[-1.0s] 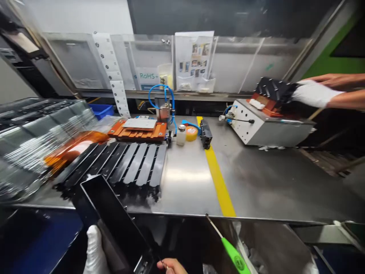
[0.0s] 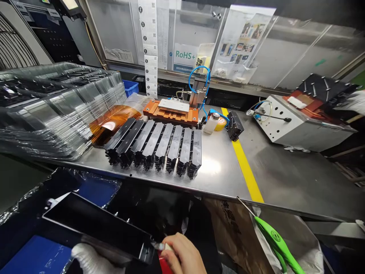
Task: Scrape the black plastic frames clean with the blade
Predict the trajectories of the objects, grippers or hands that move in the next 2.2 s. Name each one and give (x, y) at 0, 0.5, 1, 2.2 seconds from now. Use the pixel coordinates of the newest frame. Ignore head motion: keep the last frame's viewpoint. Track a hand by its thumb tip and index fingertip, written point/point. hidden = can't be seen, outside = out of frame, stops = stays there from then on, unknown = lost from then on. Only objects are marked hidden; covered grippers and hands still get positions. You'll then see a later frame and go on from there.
black plastic frame: (98, 228) (134, 231) (133, 227) (153, 238)
metal scraper blade: (161, 247) (161, 273) (159, 262) (168, 226)
left hand: (124, 223)/(133, 217) (122, 216)/(135, 213) (124, 216)/(138, 225) (143, 223)/(155, 223)
right hand: (169, 241)/(166, 243) outside/(158, 273) (162, 272)/(161, 263) (170, 232)/(168, 230)

